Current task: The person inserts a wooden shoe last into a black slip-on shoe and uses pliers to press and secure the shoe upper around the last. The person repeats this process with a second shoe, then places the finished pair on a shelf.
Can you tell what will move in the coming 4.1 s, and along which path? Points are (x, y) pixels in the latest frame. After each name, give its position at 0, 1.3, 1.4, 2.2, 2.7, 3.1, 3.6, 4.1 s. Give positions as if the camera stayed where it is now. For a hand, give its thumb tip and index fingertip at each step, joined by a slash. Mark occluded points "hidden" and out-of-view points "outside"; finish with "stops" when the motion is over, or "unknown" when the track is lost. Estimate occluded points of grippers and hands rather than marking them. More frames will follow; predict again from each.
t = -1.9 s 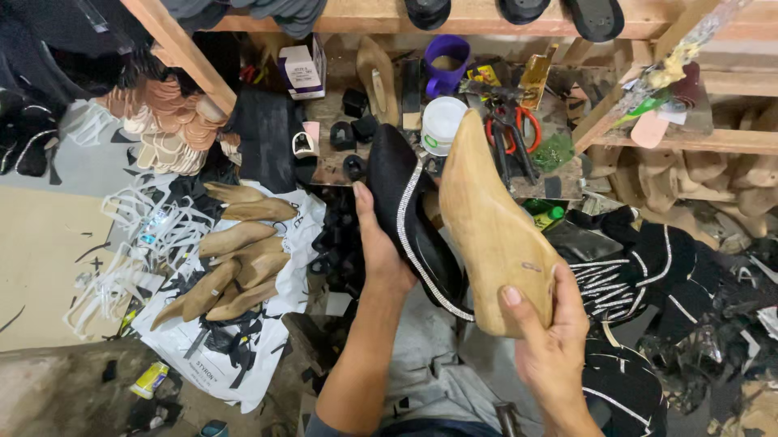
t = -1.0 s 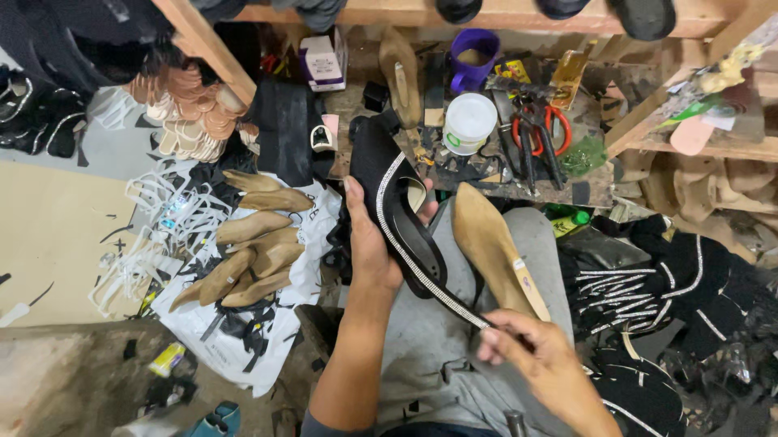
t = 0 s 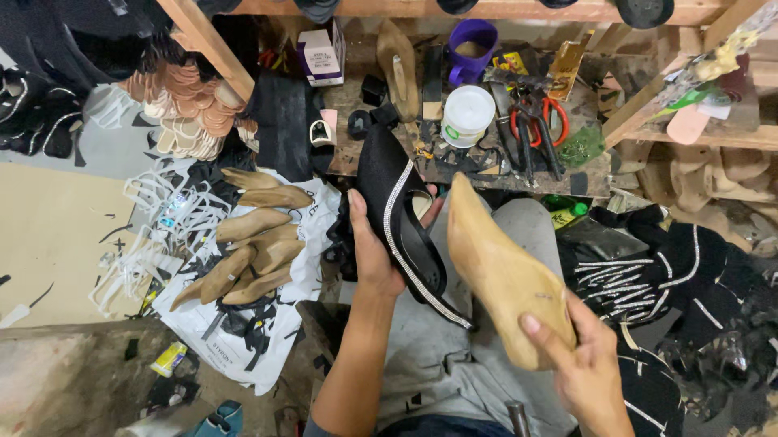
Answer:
black slingback shoe with rhinestone strap: (401, 216) (450, 220) (451, 220) (454, 218) (427, 199) (422, 196) (413, 192) (415, 209)
wooden shoe last: (504, 277) (495, 213) (492, 211) (484, 206) (447, 181) (443, 182) (434, 182) (436, 190)
left hand: (344, 189)/(406, 172) (425, 187)/(458, 176) (425, 184)/(458, 172) (463, 183)/(460, 171) (421, 155)/(431, 149) (412, 150)/(423, 145) (403, 151)/(413, 145) (416, 159)/(444, 163)
right hand: (530, 325)/(536, 287) (506, 248)/(516, 218) (502, 244)/(513, 216) (490, 235)/(495, 213) (514, 281)/(510, 282) (526, 276)/(526, 270) (520, 272)/(521, 265) (504, 254)/(500, 254)

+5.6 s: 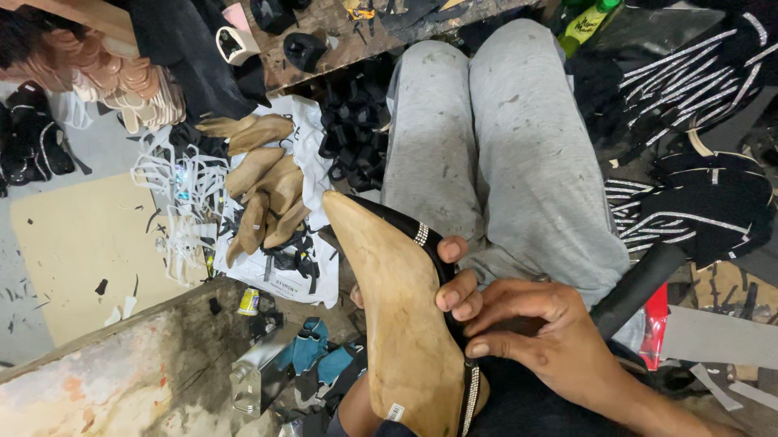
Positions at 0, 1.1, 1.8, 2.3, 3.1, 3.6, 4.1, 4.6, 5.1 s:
black slingback shoe with rhinestone strap: (435, 261) (438, 285) (440, 309) (466, 189) (475, 158) (525, 127) (538, 119) (542, 119) (508, 114)
wooden shoe last: (399, 316) (402, 329) (399, 344) (405, 163) (433, 139) (496, 102) (507, 94) (514, 87) (475, 93)
left hand: (359, 302)/(447, 252) (387, 277)/(427, 268) (378, 308)/(417, 257) (445, 273)/(403, 199) (469, 203)/(439, 146) (514, 178)/(473, 114) (523, 166)/(482, 103) (525, 161)/(490, 100) (484, 144)/(476, 95)
right hand: (473, 349)/(471, 334) (463, 336)/(464, 336) (475, 357)/(423, 311) (473, 260)/(484, 211) (488, 205)/(494, 169) (538, 176)/(542, 170) (545, 159)/(547, 152) (545, 156)/(606, 103) (607, 337)/(593, 279)

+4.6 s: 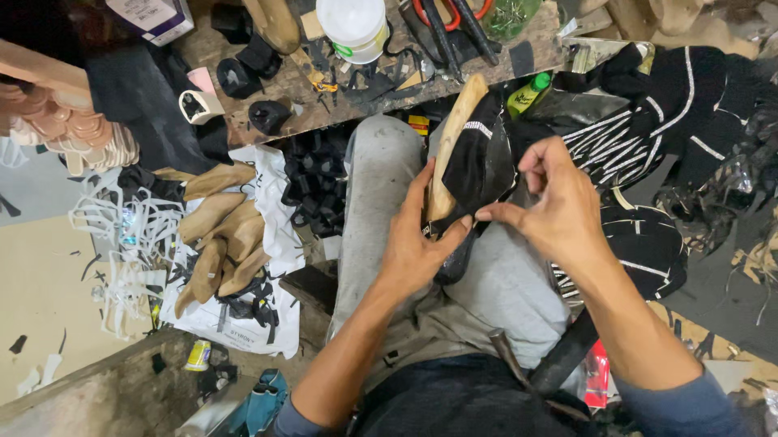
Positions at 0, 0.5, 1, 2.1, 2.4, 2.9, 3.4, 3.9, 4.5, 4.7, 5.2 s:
black slingback shoe with rhinestone strap: (477, 182) (446, 175) (461, 170) (468, 178) (379, 167) (328, 177) (331, 209) (295, 180) (262, 170) (287, 146) (270, 136)
wooden shoe last: (450, 152) (414, 156) (428, 151) (493, 279) (446, 157) (390, 144) (399, 172) (356, 136) (363, 176) (386, 180) (439, 251)
cobbler's hammer with black handle: (535, 382) (535, 382) (594, 319) (462, 389) stops
left hand: (463, 222)/(428, 162) (425, 204)/(416, 156) (445, 206)/(431, 145) (443, 257)/(461, 173) (336, 175)/(382, 124) (318, 196)/(354, 149) (339, 300)/(309, 176) (291, 212)/(352, 144) (251, 206)/(305, 123) (248, 188)/(310, 111) (134, 172)/(253, 61)
right hand: (482, 216)/(532, 170) (554, 394)/(537, 333) (527, 317)/(549, 283) (545, 263)/(478, 252) (477, 262)/(488, 208) (489, 240)/(470, 251) (505, 225)/(488, 229) (423, 268)/(476, 165) (430, 276)/(454, 150) (438, 292)/(451, 157) (424, 275)/(414, 214)

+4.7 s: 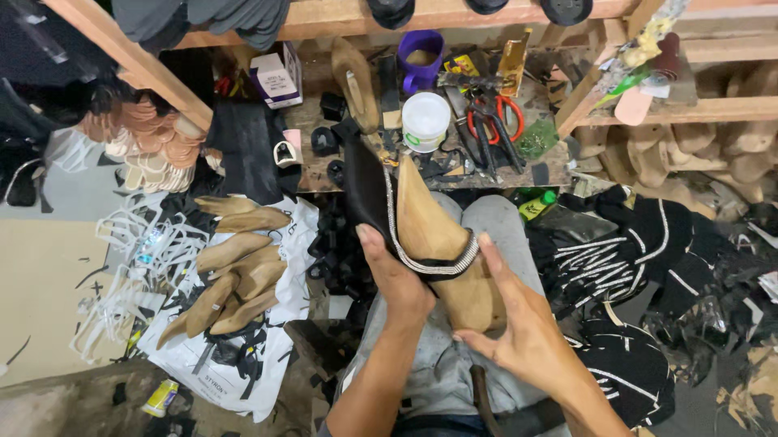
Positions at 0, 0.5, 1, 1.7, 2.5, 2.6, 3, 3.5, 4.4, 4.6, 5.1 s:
black slingback shoe with rhinestone strap: (377, 212) (377, 203) (414, 235) (417, 203) (430, 212) (428, 219) (425, 231) (426, 232) (406, 247) (412, 269) (440, 284)
wooden shoe last: (440, 249) (465, 310) (408, 332) stops
left hand: (349, 233)/(394, 194) (305, 204)/(391, 161) (353, 223)/(438, 219) (417, 255)/(430, 225) (375, 214)/(451, 228) (358, 221)/(441, 211) (375, 196)/(441, 194) (377, 212)/(442, 196) (312, 180)/(385, 156) (336, 200)/(407, 179) (379, 207)/(442, 196)
right hand: (461, 342)/(490, 241) (451, 327)/(449, 280) (455, 304)/(484, 286) (483, 307)/(498, 251) (424, 333)/(431, 320) (429, 341)/(433, 330) (475, 302)/(448, 275) (481, 283)/(467, 253) (466, 313)/(453, 277) (466, 291)/(481, 218) (418, 272)/(374, 264)

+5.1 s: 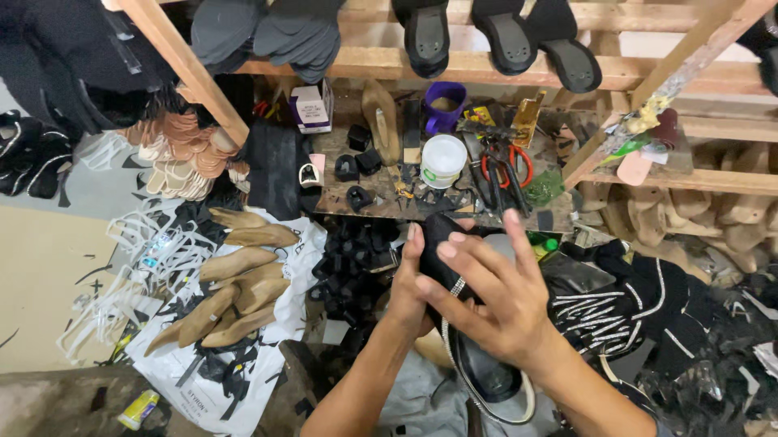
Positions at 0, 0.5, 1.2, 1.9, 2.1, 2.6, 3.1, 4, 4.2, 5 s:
black slingback shoe with rhinestone strap: (459, 303) (431, 253) (451, 239) (411, 233) (422, 238) (460, 250) (466, 261) (451, 247) (445, 241) (466, 252)
left hand: (410, 226)/(467, 223) (371, 173)/(442, 167) (425, 295)/(463, 272) (409, 271)/(430, 246) (426, 274)/(430, 254) (460, 307)/(440, 243) (465, 318)/(456, 264) (439, 299)/(441, 258) (430, 296)/(432, 255) (428, 286)/(471, 279)
right hand: (446, 286)/(415, 270) (455, 358)/(450, 328) (451, 334)/(442, 312) (485, 327)/(504, 275) (481, 328)/(484, 299) (475, 299)/(474, 268) (473, 283)/(464, 275) (490, 253)/(458, 241) (486, 260)/(456, 238) (499, 233)/(527, 181)

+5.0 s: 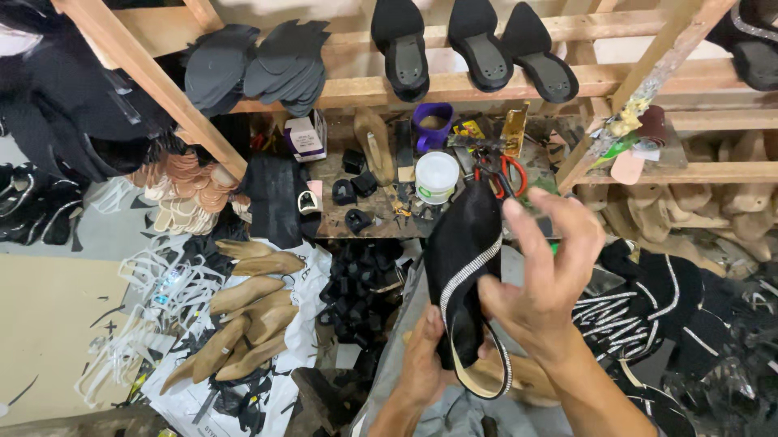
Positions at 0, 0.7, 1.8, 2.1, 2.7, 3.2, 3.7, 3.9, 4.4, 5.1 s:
black slingback shoe with rhinestone strap: (462, 273) (398, 223) (419, 257) (416, 266) (408, 297) (438, 315) (367, 299) (354, 329) (379, 354) (379, 361)
left hand: (426, 311)/(470, 300) (369, 256)/(423, 242) (417, 277)/(336, 207) (425, 261)/(340, 194) (315, 264)/(375, 214) (408, 355)/(427, 267) (345, 303)/(360, 281) (325, 321)/(342, 305) (369, 344)/(383, 357) (369, 346)/(377, 371)
right hand: (489, 254)/(507, 204) (424, 347)/(421, 312) (489, 325)/(485, 297) (482, 334)/(476, 307) (467, 358)/(456, 347) (465, 283)/(458, 242) (372, 332)/(372, 297) (342, 379)/(346, 348) (372, 406)/(375, 389) (376, 427)/(378, 386)

